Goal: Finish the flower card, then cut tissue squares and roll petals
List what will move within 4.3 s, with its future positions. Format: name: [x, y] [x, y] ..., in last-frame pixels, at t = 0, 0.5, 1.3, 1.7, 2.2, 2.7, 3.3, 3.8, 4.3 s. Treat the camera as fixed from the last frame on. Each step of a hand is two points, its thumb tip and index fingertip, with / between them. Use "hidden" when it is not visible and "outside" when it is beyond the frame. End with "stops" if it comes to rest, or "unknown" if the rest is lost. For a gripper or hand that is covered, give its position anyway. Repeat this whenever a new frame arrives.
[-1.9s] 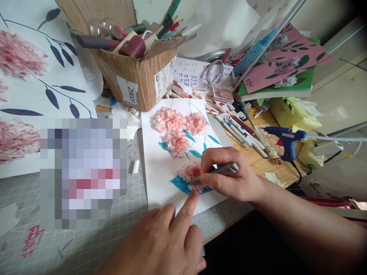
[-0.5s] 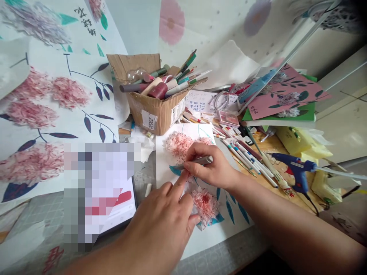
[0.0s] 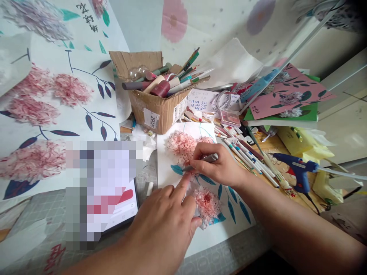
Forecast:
gray marker pen: [203, 160] [202, 162] [200, 162] [207, 160] [311, 177] [347, 259] [287, 266] [276, 261] [259, 271]
left hand: [193, 215]/[188, 216] [194, 214]/[188, 214] [194, 214]/[188, 215] [190, 217]/[187, 215] outside outside/[217, 266] [219, 266]/[209, 259] [217, 269]/[208, 267] outside
right hand: [192, 163]/[197, 167] [190, 162]/[194, 167] [189, 163]/[193, 167] [196, 159]/[201, 163] [299, 180]/[278, 164] [326, 274]/[296, 255] unknown

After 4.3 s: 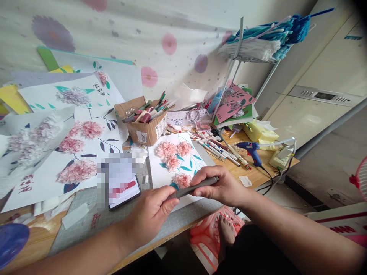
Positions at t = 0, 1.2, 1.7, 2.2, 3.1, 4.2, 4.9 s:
gray marker pen: [194, 188] [198, 149] [148, 117] [148, 120] [198, 147] [224, 140] [240, 139]
white card with pink flowers and teal leaves: [179, 168] [179, 168] [179, 168] [179, 168] [182, 168] [195, 176] [195, 170]
right hand: [193, 197]/[193, 189] [186, 145]/[180, 141] [149, 123]/[146, 121] [147, 126]/[145, 123] [196, 152]/[192, 146] [214, 139]/[217, 136] [227, 133]/[232, 132]

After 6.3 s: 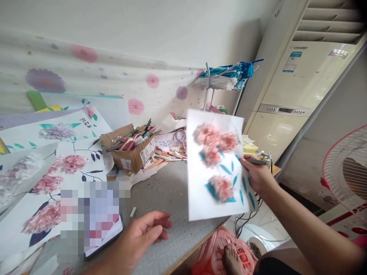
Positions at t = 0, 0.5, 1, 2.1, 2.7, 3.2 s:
gray marker pen: [256, 161] [239, 167] [212, 172] [200, 179] [203, 176] [200, 176]
white card with pink flowers and teal leaves: [221, 166] [218, 190] [189, 200] [181, 205] [179, 201] [178, 200]
left hand: [165, 221]/[170, 217] [166, 255]/[177, 249] outside [171, 266]/outside [168, 266]/outside outside
right hand: [238, 159]/[241, 159] [227, 168]/[230, 167] [202, 176]/[204, 175] [199, 182]/[196, 178] [197, 179]/[197, 176] [195, 180]/[195, 177]

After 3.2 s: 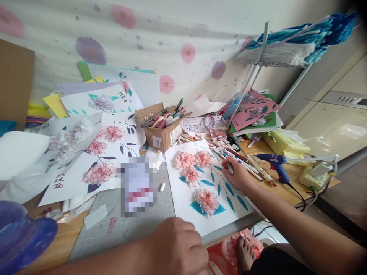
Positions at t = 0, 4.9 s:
gray marker pen: [229, 167] [250, 202]
right hand: [223, 170]/[223, 166] [245, 213]/[236, 194]

